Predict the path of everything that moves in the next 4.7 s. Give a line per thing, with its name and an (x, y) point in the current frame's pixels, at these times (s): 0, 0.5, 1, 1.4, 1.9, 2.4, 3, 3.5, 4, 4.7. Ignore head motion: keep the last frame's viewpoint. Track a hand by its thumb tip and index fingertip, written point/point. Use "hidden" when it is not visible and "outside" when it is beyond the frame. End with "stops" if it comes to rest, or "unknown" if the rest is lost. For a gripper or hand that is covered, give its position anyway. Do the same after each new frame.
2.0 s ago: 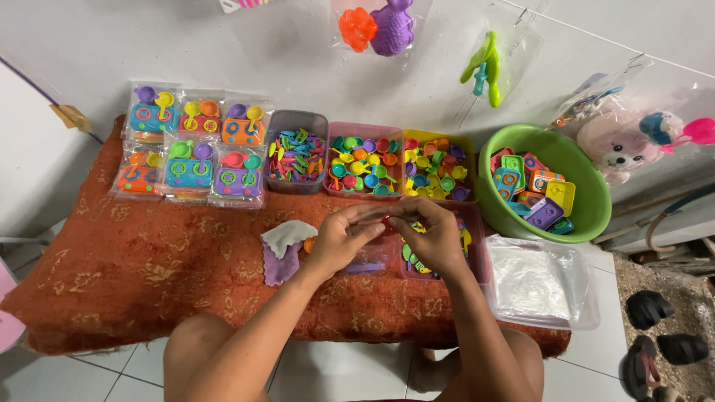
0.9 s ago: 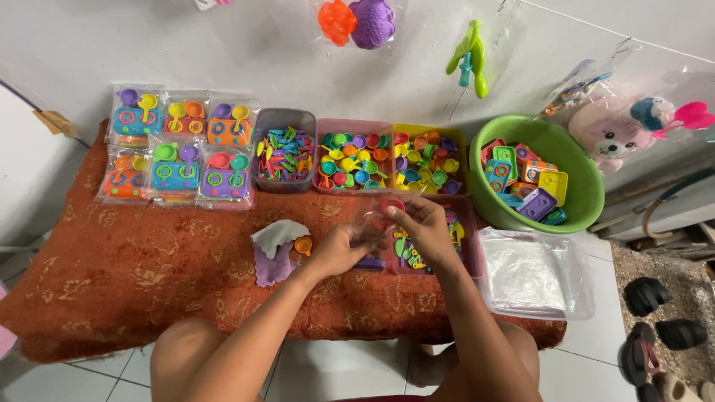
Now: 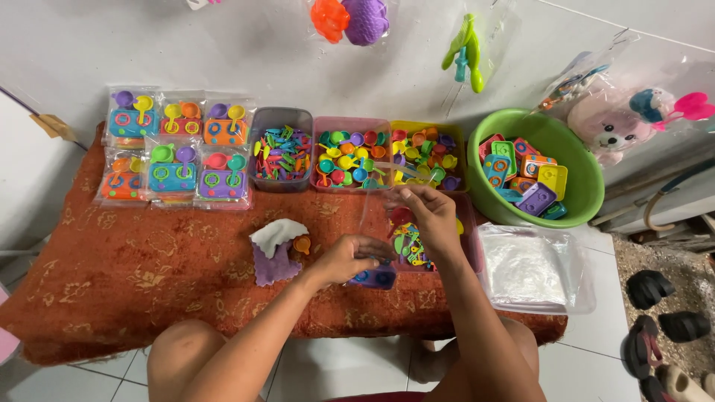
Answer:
clear plastic bag: (385, 221) (380, 217) (382, 210) (381, 206) (381, 205) (375, 205) (375, 203) (371, 204) (355, 188) (290, 165)
purple toy stove: (374, 277) (371, 270) (375, 264) (373, 260) (373, 260) (373, 260) (371, 257) (368, 254) (357, 238) (316, 217)
red toy pan: (400, 213) (389, 212) (393, 211) (388, 214) (392, 220) (386, 229) (382, 233) (381, 234) (371, 220) (323, 193)
left hand: (378, 266)/(391, 247) (375, 256)/(385, 236) (383, 264)/(389, 241) (379, 258)/(384, 235) (379, 258)/(384, 234) (381, 258)/(383, 235) (377, 250)/(378, 235) (373, 232)/(377, 234) (354, 203)/(363, 206) (300, 174)/(312, 158)
right hand: (403, 191)/(396, 187) (394, 204)/(394, 201) (400, 192)/(398, 196) (397, 203)/(395, 206) (393, 202)/(395, 204) (391, 205)/(392, 203) (382, 218)/(392, 191) (382, 217)/(389, 191) (387, 200)/(389, 186) (302, 251)/(308, 246)

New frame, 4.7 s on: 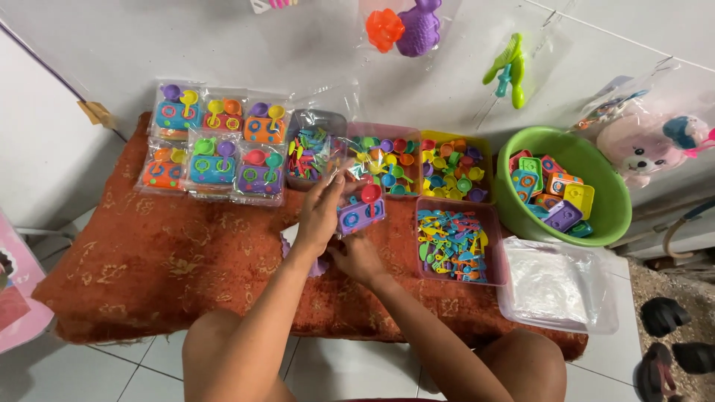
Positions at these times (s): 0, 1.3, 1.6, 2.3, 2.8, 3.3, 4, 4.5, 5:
clear plastic bag: (341, 164) (407, 223) (403, 216) (412, 233) (412, 231) (413, 230) (410, 236) (409, 240) (393, 238)
purple toy stove: (361, 216) (397, 268) (395, 270) (390, 275) (391, 274) (393, 273) (393, 272) (391, 272) (386, 261)
red toy pan: (370, 193) hidden hidden (407, 281) (406, 280) (409, 279) (408, 280) (409, 276) (401, 254)
orange toy pan: hidden (437, 202) (431, 206) (443, 196) (442, 197) (441, 200) (429, 224) (422, 229) (407, 217)
left hand: (351, 173)/(360, 159) (407, 253)/(411, 242) (405, 226)/(411, 228) (418, 247)/(418, 243) (420, 243)/(420, 243) (421, 240)/(422, 236) (430, 245)/(426, 246) (429, 234)/(426, 232) (403, 224)/(405, 208)
right hand: (330, 249)/(336, 245) (429, 206)/(432, 206) (425, 211)/(428, 204) (433, 206)/(437, 196) (431, 211)/(437, 195) (435, 208)/(440, 205) (427, 211)/(428, 205) (423, 213)/(426, 209) (400, 240)/(397, 214)

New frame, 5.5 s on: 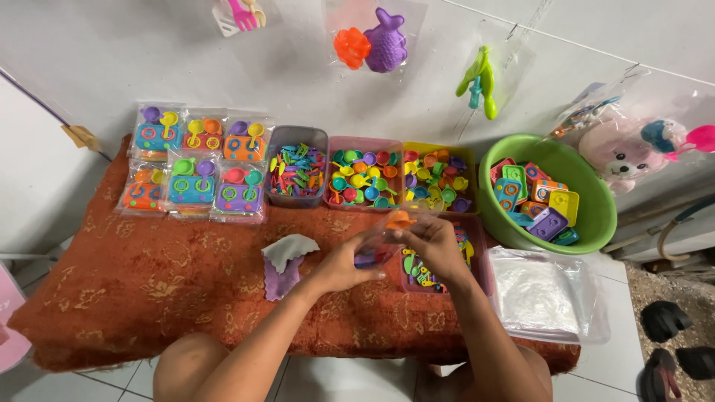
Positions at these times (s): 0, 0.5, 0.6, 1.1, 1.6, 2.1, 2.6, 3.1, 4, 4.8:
clear plastic bag: (383, 234) (394, 229) (394, 230) (398, 229) (391, 224) (381, 220) (376, 220) (373, 216) (368, 203) (375, 215)
purple toy stove: (368, 259) (375, 264) (376, 265) (380, 269) (376, 266) (378, 267) (379, 265) (378, 261) (373, 251) (376, 250)
red toy pan: (383, 252) (395, 261) (396, 261) (399, 262) (398, 257) (395, 252) (391, 247) (388, 242) (383, 227) (390, 238)
orange toy pan: (398, 220) (402, 215) (401, 215) (397, 243) (385, 249) (382, 245) (375, 243) (366, 239) (363, 231) (366, 236)
left hand: (388, 279)/(383, 236) (385, 275)/(386, 258) (386, 275)/(387, 257) (387, 280)/(388, 262) (385, 271)/(386, 253) (383, 270)/(382, 249) (385, 266)/(383, 242) (381, 261)/(375, 234) (376, 243)/(373, 226) (364, 221)/(370, 216)
right hand: (392, 232)/(395, 229) (403, 222)/(403, 207) (403, 221)/(402, 211) (405, 218)/(406, 212) (390, 240)/(394, 229) (390, 236)/(393, 233) (389, 234)/(392, 227) (395, 232)/(399, 228) (382, 250)/(386, 217) (399, 223)/(397, 220)

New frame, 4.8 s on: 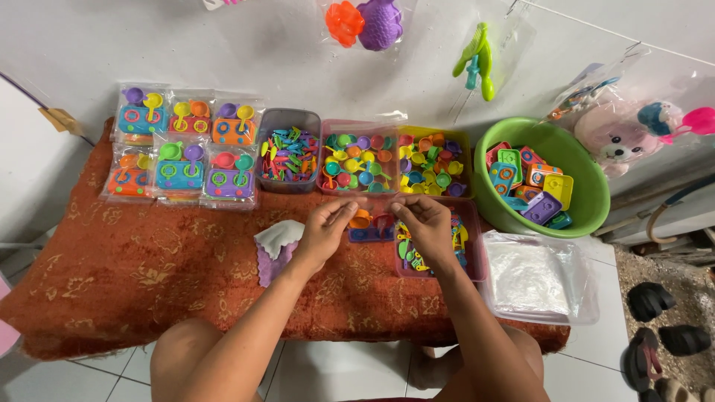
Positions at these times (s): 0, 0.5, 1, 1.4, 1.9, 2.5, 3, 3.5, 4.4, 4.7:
clear plastic bag: (369, 198) (372, 201) (370, 200) (368, 202) (369, 205) (377, 229) (378, 218) (373, 213) (60, 155) (78, 167)
purple toy stove: (370, 233) (368, 231) (366, 230) (363, 224) (368, 224) (378, 250) (382, 235) (375, 229) (62, 165) (80, 177)
red toy pan: (384, 221) (380, 221) (380, 222) (376, 219) (381, 218) (389, 232) (388, 206) (383, 199) (77, 140) (101, 158)
orange toy pan: (360, 220) (359, 218) (357, 217) (355, 212) (359, 211) (365, 233) (366, 210) (360, 203) (28, 139) (63, 154)
left hand: (358, 204)/(364, 199) (357, 204)/(359, 196) (350, 203)/(351, 191) (345, 198)/(339, 188) (354, 207)/(355, 201) (362, 215)/(358, 201) (372, 228)/(369, 209) (368, 227)/(361, 202) (58, 169)/(44, 155) (79, 182)/(74, 171)
right hand: (393, 206)/(391, 203) (394, 206)/(394, 198) (397, 205)/(399, 196) (396, 208)/(400, 202) (391, 208)/(394, 200) (400, 210)/(400, 203) (394, 219)/(413, 176) (386, 222)/(398, 182) (374, 209)/(383, 177) (372, 209)/(381, 180)

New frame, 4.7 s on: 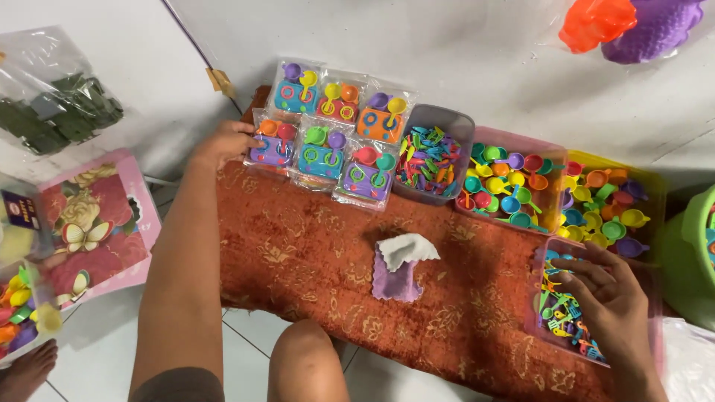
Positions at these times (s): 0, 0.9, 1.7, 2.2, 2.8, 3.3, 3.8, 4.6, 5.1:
clear plastic bag: (273, 141) (290, 139) (311, 148) stops
purple toy stove: (271, 151) (287, 148) (308, 155) stops
red toy pan: (286, 132) hidden (328, 138) stops
orange toy pan: (268, 127) hidden (312, 135) stops
purple and white cloth: (401, 266) (401, 266) (496, 290) (517, 290) (572, 326) (568, 315) (573, 298) (533, 272) (525, 281)
blue toy stove: outside outside outside outside outside outside outside (615, 298) (572, 303)
left hand: (258, 145)/(254, 132) (299, 134)/(296, 107) (547, 305)/(545, 302) (559, 308)/(558, 304) (614, 307)/(606, 305) (592, 326)/(593, 312) (608, 296)/(603, 285) (554, 256)/(580, 257) (540, 248)/(574, 270)
right hand: (567, 281)/(587, 248) (555, 285)/(575, 252) (571, 336)/(592, 279) (577, 354)/(590, 322) (655, 334)/(650, 334) outside outside (604, 324)/(640, 284) (574, 333)/(600, 294)

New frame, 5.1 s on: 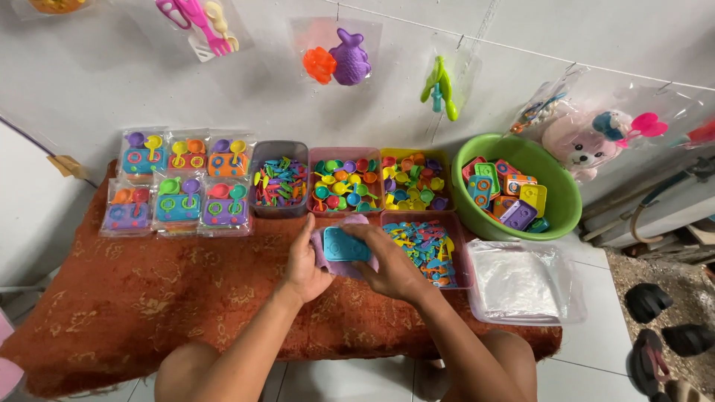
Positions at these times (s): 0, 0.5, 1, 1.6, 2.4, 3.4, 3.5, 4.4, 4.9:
purple and white cloth: (338, 249) (342, 275) (340, 273) (335, 231) (341, 250) (371, 230) (370, 231) (351, 248) (351, 241)
blue toy stove: (346, 245) (364, 272) (368, 271) (337, 256) (336, 241) (350, 247) (348, 251) (344, 265) (342, 255)
left hand: (309, 216)/(344, 223) (316, 231)/(352, 238) (314, 232)/(349, 237) (298, 221)/(329, 212) (347, 242)/(335, 225) (365, 257)/(352, 227) (361, 256)/(349, 230) (336, 237)/(339, 230) (336, 237)/(334, 216)
right hand: (352, 264)/(343, 228) (370, 279)/(357, 247) (371, 275)/(359, 243) (341, 274)/(344, 232) (372, 234)/(384, 229) (378, 237)/(366, 258) (379, 239)/(366, 259) (341, 283)/(356, 275) (362, 260)/(346, 238)

